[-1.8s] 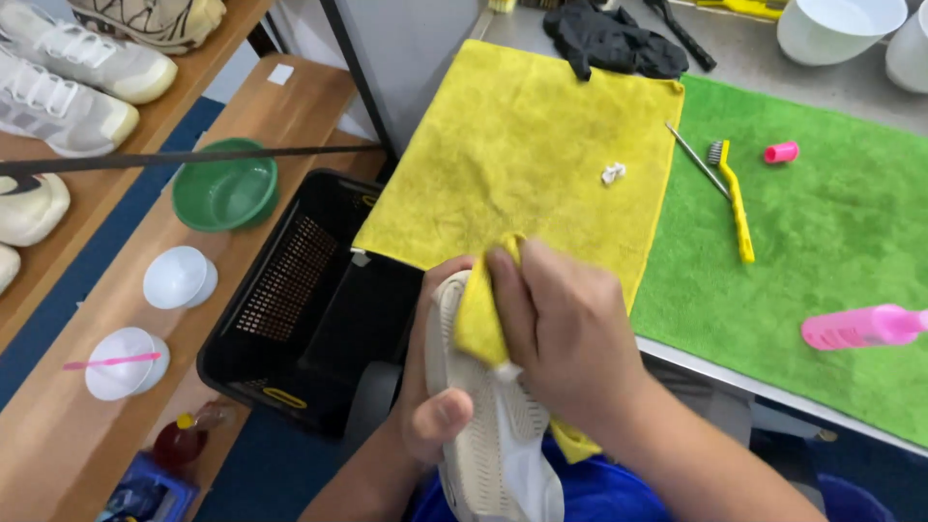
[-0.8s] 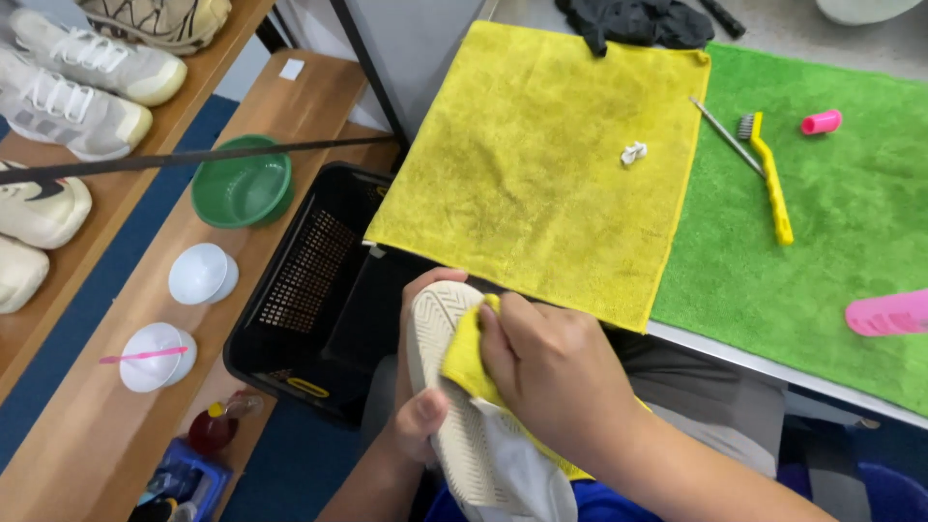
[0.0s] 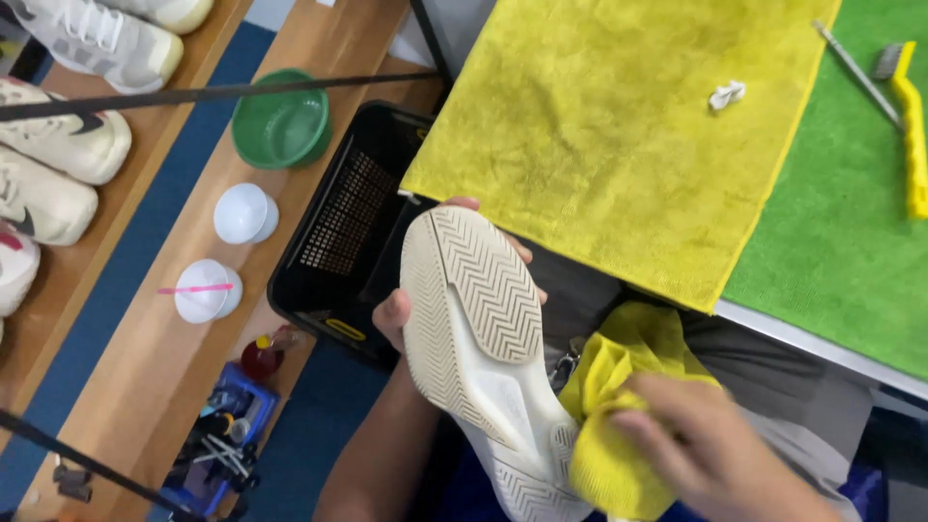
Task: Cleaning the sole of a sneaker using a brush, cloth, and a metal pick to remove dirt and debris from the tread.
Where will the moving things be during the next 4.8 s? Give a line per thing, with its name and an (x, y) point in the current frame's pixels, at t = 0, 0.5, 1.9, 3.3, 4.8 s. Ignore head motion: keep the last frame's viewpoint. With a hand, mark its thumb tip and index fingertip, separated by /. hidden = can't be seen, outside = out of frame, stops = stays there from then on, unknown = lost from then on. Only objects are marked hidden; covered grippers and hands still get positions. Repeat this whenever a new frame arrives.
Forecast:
white sneaker with herringbone sole: (490, 370) (505, 366) (532, 347) (520, 346) (495, 337)
small yellow wiping cloth: (621, 406) (595, 329) (601, 269) (630, 353) (624, 223)
left hand: (410, 311)/(465, 220) (442, 308)/(494, 202) (501, 303)/(544, 214) (473, 268)/(526, 204) (438, 260)/(519, 199)
right hand: (621, 409)/(636, 427) (578, 313)/(560, 283) (566, 334)/(561, 318) (565, 408)/(546, 386) (680, 94)/(686, 78)

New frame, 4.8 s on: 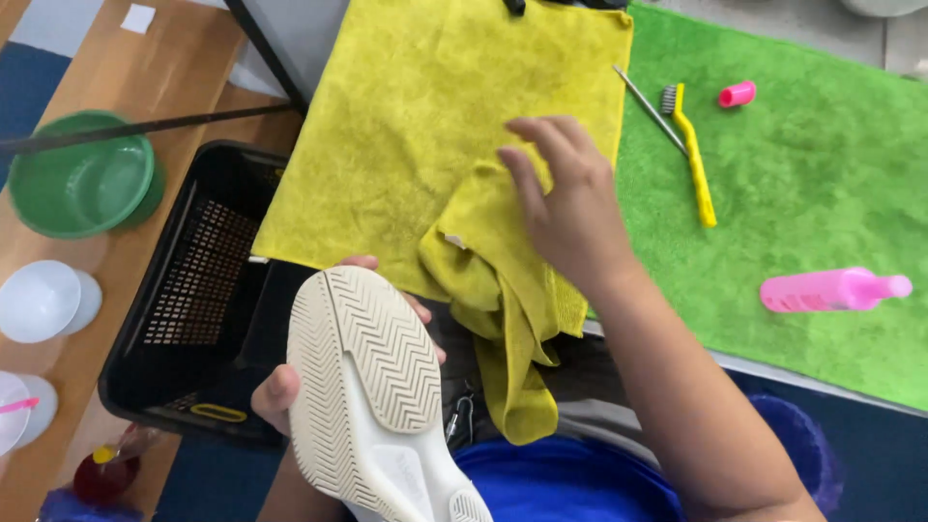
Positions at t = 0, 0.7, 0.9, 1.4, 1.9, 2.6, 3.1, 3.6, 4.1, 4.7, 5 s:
white sneaker with herringbone sole: (380, 421) (377, 378) (365, 367) (369, 349) (365, 362) (366, 392) (351, 381) stops
thin metal pick: (651, 110) (642, 81) (663, 14) (647, 139) (612, 199) (528, 346) stops
small white tissue wad: (560, 129) (560, 129) (560, 129) (560, 129) (469, 323) (421, 411) (410, 371) (413, 380) (415, 378) (412, 366) (413, 379)
left hand: (299, 352)/(384, 262) (303, 314)/(383, 242) (294, 309)/(374, 237) (294, 297)/(368, 230) (294, 311)/(359, 236) (307, 341)/(355, 256) (297, 343)/(342, 255) (306, 341)/(349, 258) stops
right hand: (520, 142)/(522, 127) (657, 88)/(663, 96) (672, 45)/(656, 40) (601, 130)/(570, 114) (510, 326)/(482, 317) (422, 408)/(418, 407) (427, 373)/(417, 366) (433, 380)/(403, 364) (430, 375)/(413, 364) stops

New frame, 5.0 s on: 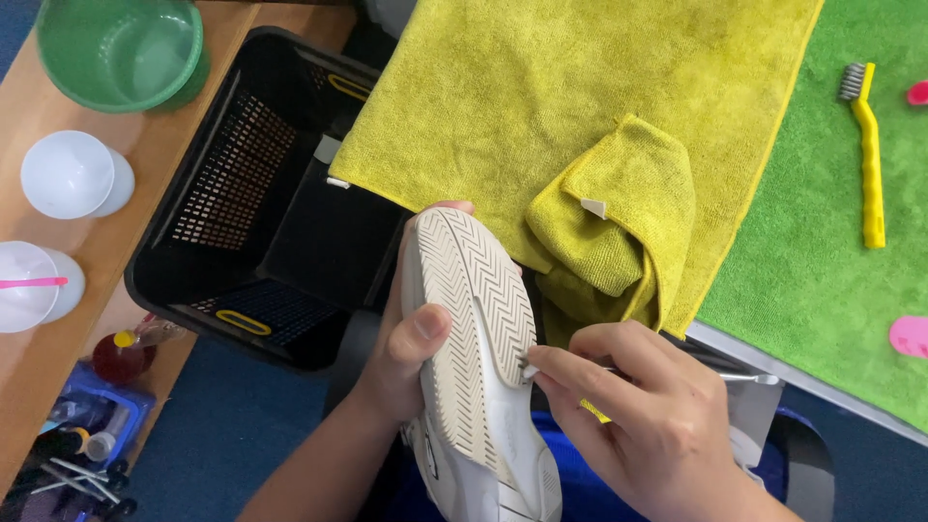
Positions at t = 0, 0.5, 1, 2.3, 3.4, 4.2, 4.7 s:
white sneaker with herringbone sole: (478, 374) (480, 375) (483, 377) (503, 383) (503, 392) (477, 396) (489, 391)
thin metal pick: (725, 377) (723, 383) (713, 381) (734, 390) (724, 410) (748, 413) (739, 433)
left hand: (442, 314)/(466, 214) (444, 315)/(468, 212) (447, 321)/(474, 214) (477, 312)/(481, 228) (478, 316)/(484, 230) (402, 325)/(463, 219) (446, 320)/(461, 221)
right hand: (548, 368)/(537, 355) (552, 370)/(537, 354) (541, 382)/(539, 366) (557, 381)/(550, 375) (564, 367)/(562, 394) (568, 403)/(544, 380) (565, 377)/(562, 391)

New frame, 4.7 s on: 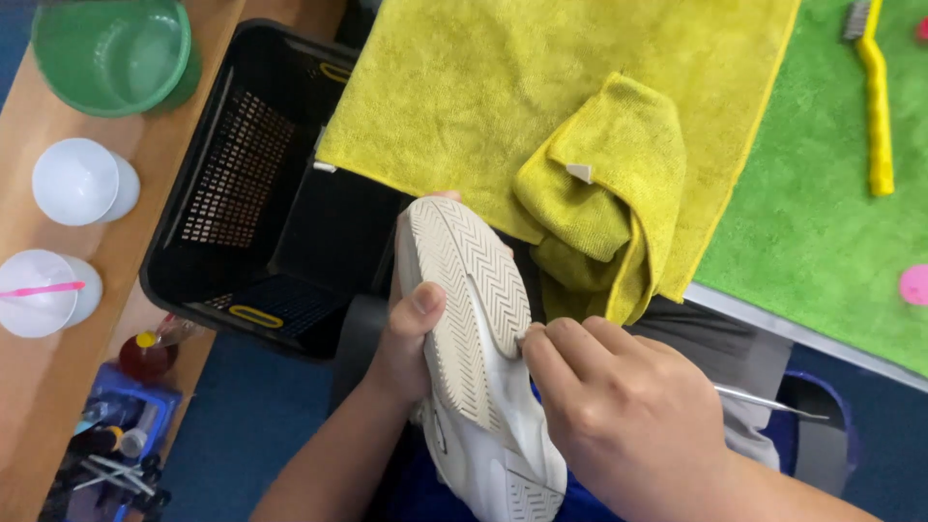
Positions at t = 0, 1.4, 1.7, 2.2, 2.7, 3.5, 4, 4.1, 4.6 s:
white sneaker with herringbone sole: (478, 365) (469, 369) (451, 372) (474, 375) (439, 381) (409, 427) (426, 429) (428, 428) (438, 422)
thin metal pick: (728, 393) (739, 372) (733, 387) (721, 397) (677, 392) (776, 366) (762, 344) stops
small white tissue wad: hidden (535, 356) (527, 378) (529, 357) (583, 376) (538, 366) (501, 357) (501, 354) (511, 380)
left hand: (429, 297)/(446, 202) (396, 290)/(443, 201) (356, 298)/(435, 197) (418, 308)/(443, 207) (371, 323)/(429, 197) (359, 379)/(412, 211) (335, 414)/(404, 223) (342, 421)/(405, 226) (383, 429)/(421, 244)
right hand: (554, 349)/(553, 363) (550, 369)/(554, 373) (549, 384)/(546, 376) (547, 380)/(542, 380) (598, 380)/(594, 374) (562, 372)/(549, 352) (542, 387)/(521, 354) (531, 385)/(517, 352) (550, 412)/(533, 372)

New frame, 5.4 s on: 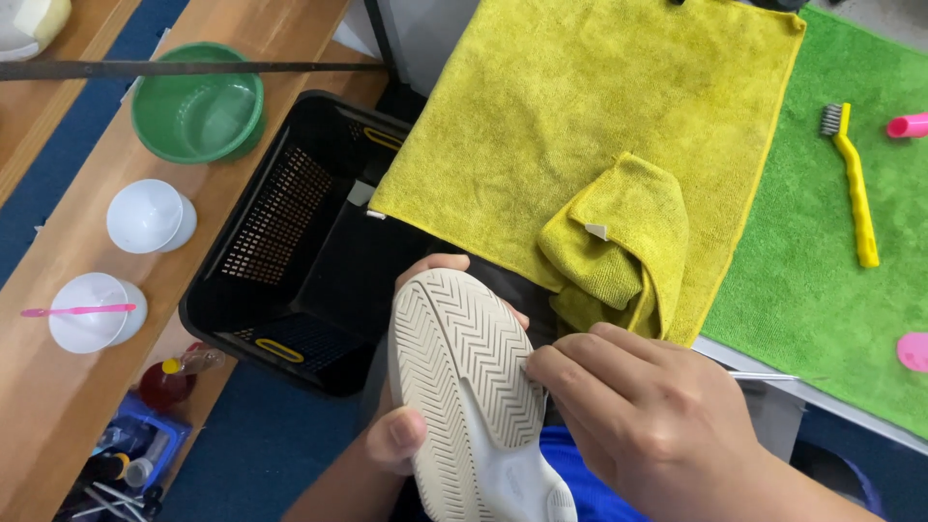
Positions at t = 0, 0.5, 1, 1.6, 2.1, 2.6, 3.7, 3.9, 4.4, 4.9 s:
white sneaker with herringbone sole: (471, 429) (458, 436) (465, 433) (455, 429) (460, 431) (452, 435) (456, 434) (455, 434) (458, 431) (460, 426)
thin metal pick: (740, 376) (740, 363) (727, 352) (744, 349) (732, 345) (773, 347) (703, 359) (698, 347) (693, 317) (687, 310)
small white tissue wad: (538, 378) (540, 365) (537, 362) (533, 358) (547, 357) (562, 356) (514, 379) hidden hidden hidden
left hand: (439, 388)/(454, 334) (440, 415)/(456, 359) (431, 456)/(449, 396) (424, 476)/(444, 414) (421, 479)/(443, 415) (419, 460)/(441, 398) (402, 491)/(452, 336) (390, 425)/(445, 276) (423, 400)/(457, 267) (423, 394)/(459, 265)
right hand: (554, 377)/(536, 370) (563, 371)/(549, 363) (539, 366)/(521, 353) (552, 358)/(541, 358) (533, 361)/(518, 358) (578, 358)/(570, 353) (516, 391)/(501, 340) (512, 392)/(493, 363) (487, 377)/(511, 365) (492, 381)/(504, 363)

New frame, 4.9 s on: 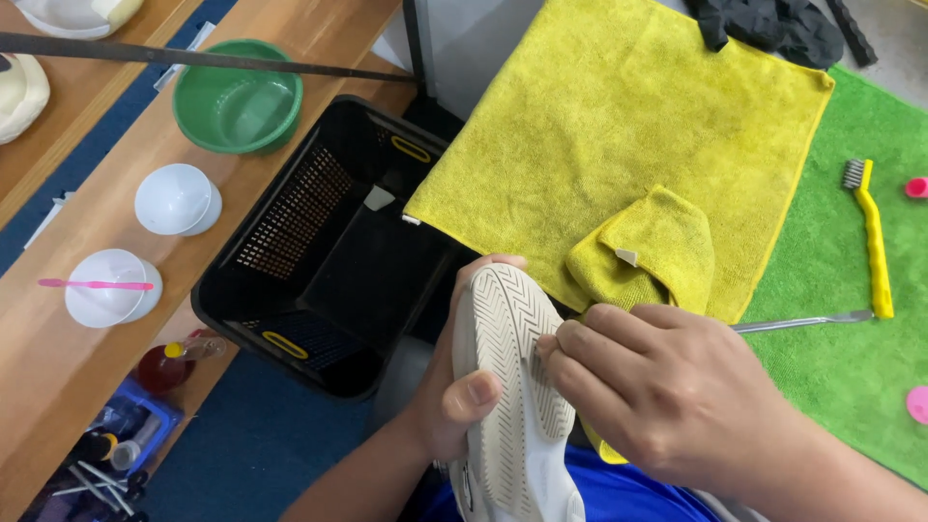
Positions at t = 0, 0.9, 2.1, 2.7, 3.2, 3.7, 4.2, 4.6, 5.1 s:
white sneaker with herringbone sole: (513, 421) (505, 433) (504, 435) (486, 441) (470, 437) (455, 438) (462, 436) (469, 433) (457, 435)
thin metal pick: (750, 328) (817, 321) (760, 349) hidden hidden (740, 401) (742, 403) (752, 410) (741, 412)
small white tissue wad: hidden (606, 373) hidden (739, 373) (627, 398) (586, 395) (555, 381) (564, 373) (563, 384)
left hand: (490, 383)/(514, 268) (472, 394)/(525, 265) (469, 401)/(518, 272) (476, 490)/(528, 332) (537, 501)/(554, 386) (486, 388)/(502, 337) (499, 391)/(514, 339) (503, 387)/(520, 335) (488, 364)/(507, 313)
right hand: (550, 380)/(556, 365) (622, 389)/(602, 364) (537, 377)/(559, 379) (732, 369)/(703, 350) (593, 401)/(606, 393) (587, 404)/(578, 364) (580, 402)/(565, 373) (585, 402)/(569, 376) (585, 409)/(567, 384)

